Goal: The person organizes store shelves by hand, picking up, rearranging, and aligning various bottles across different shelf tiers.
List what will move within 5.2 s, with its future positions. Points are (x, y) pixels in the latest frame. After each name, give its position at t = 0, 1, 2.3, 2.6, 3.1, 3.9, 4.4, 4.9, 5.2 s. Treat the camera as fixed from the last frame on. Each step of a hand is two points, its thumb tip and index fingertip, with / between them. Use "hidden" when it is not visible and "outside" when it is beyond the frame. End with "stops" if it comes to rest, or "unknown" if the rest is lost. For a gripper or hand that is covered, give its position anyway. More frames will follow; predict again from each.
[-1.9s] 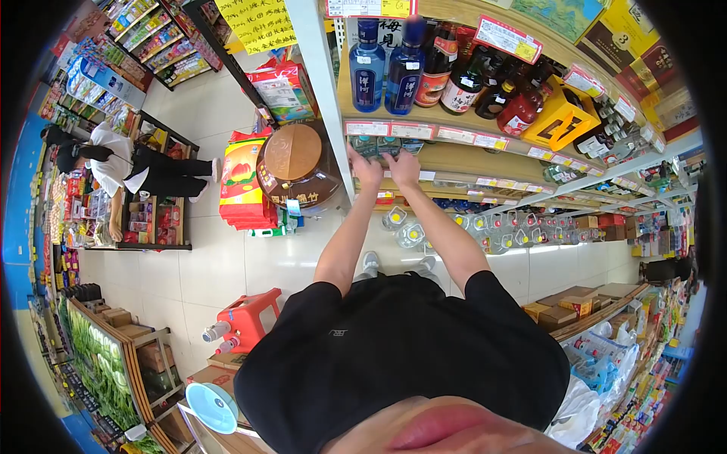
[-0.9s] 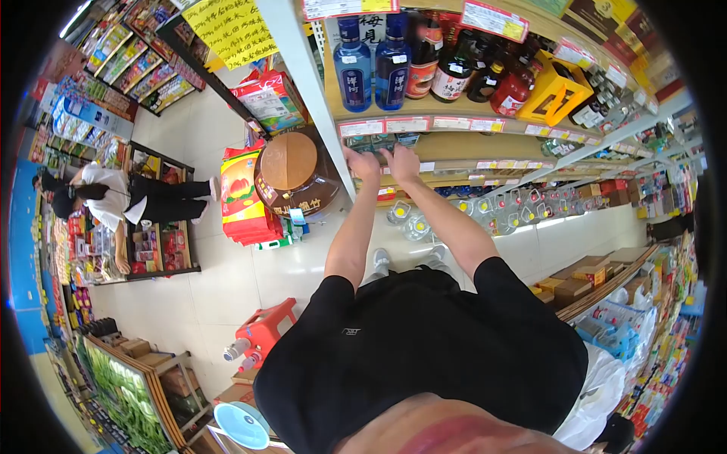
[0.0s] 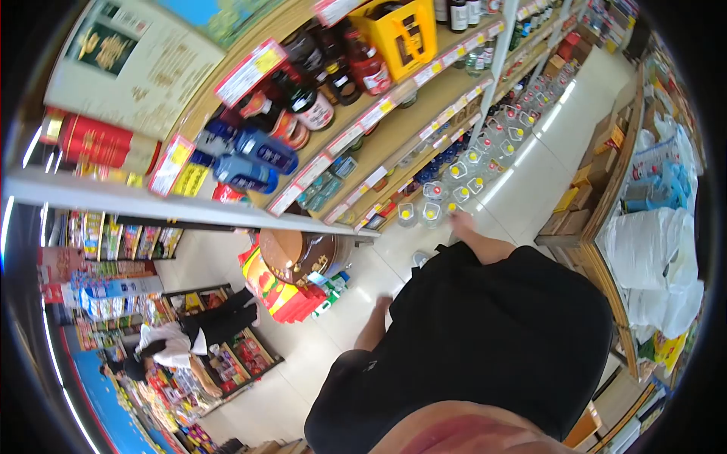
pair of small dark green bottles: hidden (516, 36) (518, 35) (517, 35) (516, 32) (566, 65) (555, 113) (441, 133) (376, 142)
left hand: (391, 289)/(389, 284) (496, 177)/(488, 174) (524, 37)/(509, 29) (525, 38)/(506, 26) (525, 39)/(508, 20) (575, 66)/(565, 49) (566, 116)/(554, 98) (454, 143)/(428, 127) (387, 165)/(370, 167)
right hand: (452, 220)/(453, 221) (568, 235)/(565, 239) (583, 187)/(583, 192) (586, 161)/(586, 165) (595, 139)/(594, 141) (569, 74)/(555, 51) (559, 124)/(543, 105) (450, 146)/(429, 125) (386, 150)/(373, 127)

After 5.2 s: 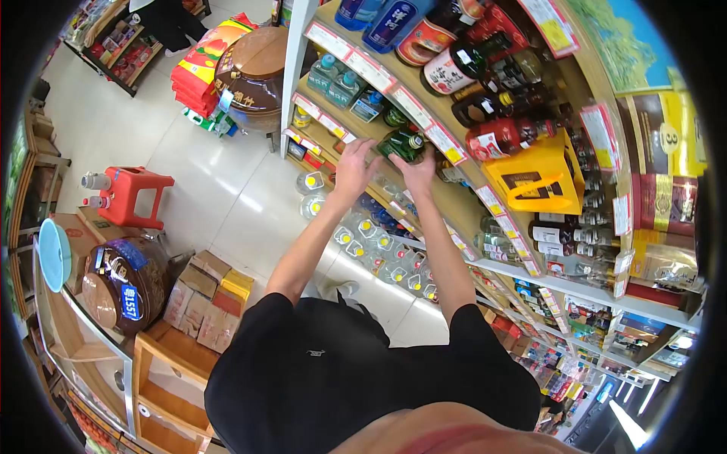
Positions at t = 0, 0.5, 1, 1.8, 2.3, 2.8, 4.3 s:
pair of small dark green bottles: (402, 144) (386, 129) stops
left hand: (380, 160)/(376, 141) (367, 145)/(364, 128) (372, 150)/(365, 124) (234, 304)/(229, 299) (271, 253)/(266, 255) (331, 287)/(328, 276) (473, 307)/(476, 296)
right hand: (394, 157)/(418, 140) (373, 138)/(400, 124) (373, 140)/(397, 126) (377, 151)/(404, 142) (376, 313)/(377, 316) (359, 363)/(354, 364) (475, 327)/(480, 327)

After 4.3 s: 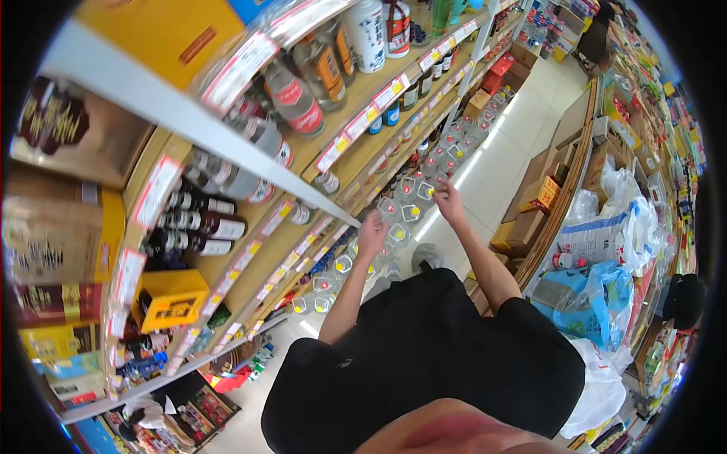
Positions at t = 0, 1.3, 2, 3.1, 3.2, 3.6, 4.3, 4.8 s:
teal bottle with blue label: (374, 123) (391, 149) (247, 317) (239, 282) (236, 286) (229, 281) stops
teal bottle with blue label: (391, 113) (413, 143) (272, 275) (260, 247) (261, 250) (251, 251) stops
left hand: (386, 223)/(377, 212) (394, 154)/(377, 139) (257, 321)/(234, 322) (236, 285)/(230, 286) (233, 290)/(225, 291) (280, 346)/(272, 344) (349, 340)/(348, 339) (377, 354)/(373, 355)
right hand: (435, 196)/(441, 183) (405, 154)/(404, 128) (278, 287)/(277, 275) (263, 252)/(266, 238) (264, 254)/(264, 241) (344, 287)/(345, 279) (440, 283)/(439, 285) (477, 283)/(476, 286)

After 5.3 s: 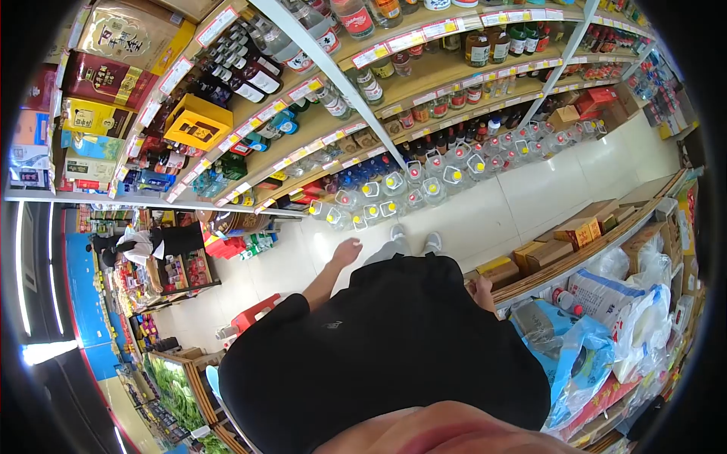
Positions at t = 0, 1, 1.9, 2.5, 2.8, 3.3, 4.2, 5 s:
green bottle with red cap: (517, 40) (517, 40) (517, 40) (523, 44) (523, 45) (529, 51) (304, 144) (307, 117)
green bottle with red cap: (530, 39) (530, 39) (530, 39) (546, 35) (546, 38) (552, 55) (325, 138) (312, 111)
left hand: (361, 247)/(358, 242) (365, 236)/(362, 235) (428, 166)/(425, 155) (533, 30)/(530, 34) (532, 25)/(528, 28) (544, 58)/(542, 49) (293, 142)/(287, 138) (286, 105)/(281, 100)
right hand: (478, 275)/(477, 278) (471, 269)/(466, 273) (527, 128)/(532, 126) (534, 30)/(537, 29) (534, 31)/(535, 29) (556, 60)/(557, 53) (320, 144)/(322, 132) (293, 98)/(295, 89)

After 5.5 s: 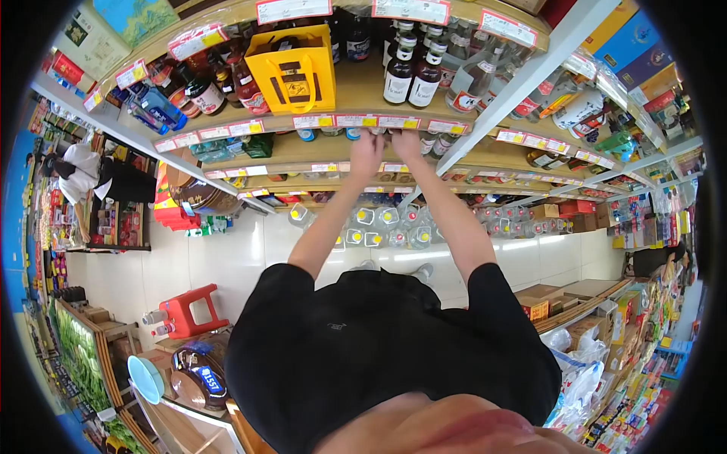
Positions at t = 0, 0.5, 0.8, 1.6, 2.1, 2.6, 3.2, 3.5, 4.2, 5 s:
left hand: (381, 142)/(375, 128) (291, 339)/(291, 341) (316, 309)/(315, 310) (357, 293)/(347, 293) (418, 263)/(410, 261) (411, 262)/(402, 258) (420, 185)/(410, 174) (437, 142)/(420, 125) (398, 225)/(394, 217) (561, 166)/(553, 149)
right hand: (391, 129)/(396, 116) (448, 312)/(452, 309) (437, 319)/(440, 317) (453, 334)/(449, 337) (479, 334)/(475, 334) (490, 332)/(482, 335) (470, 312)/(465, 314) (481, 259)/(479, 257) (510, 223)/(512, 221) (566, 155)/(569, 151)

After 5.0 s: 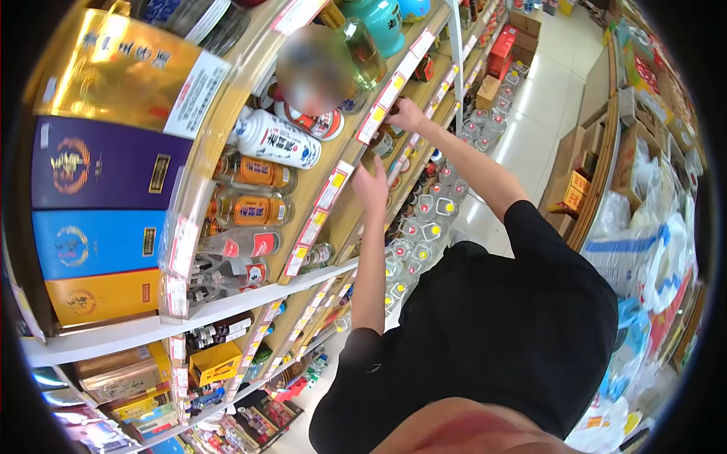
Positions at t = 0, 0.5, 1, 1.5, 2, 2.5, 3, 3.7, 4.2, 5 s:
amber liquor bottle: (381, 143) (383, 141) (384, 224) (305, 354) (264, 352) (262, 349) (260, 353) (262, 351) stops
amber liquor bottle: (393, 123) (399, 115) (422, 186) (330, 335) (271, 330) (271, 333) (274, 325) (275, 325) (274, 325) (272, 336)
left hand: (379, 158)/(356, 154) (382, 128)/(368, 134) (390, 231)/(379, 224) (305, 358)/(296, 359) (264, 357)/(256, 357) (260, 353)/(254, 351) (256, 352)/(243, 356) (276, 356)/(262, 358) (279, 349)/(262, 350) (259, 344)/(253, 344)
right hand: (380, 119)/(383, 102) (396, 116)/(400, 104) (427, 186)/(421, 173) (326, 339)/(320, 330) (263, 341)/(262, 330) (259, 340)/(264, 324) (274, 336)/(274, 319) (291, 335)/(287, 317) (279, 335)/(278, 318) (252, 341)/(253, 321)

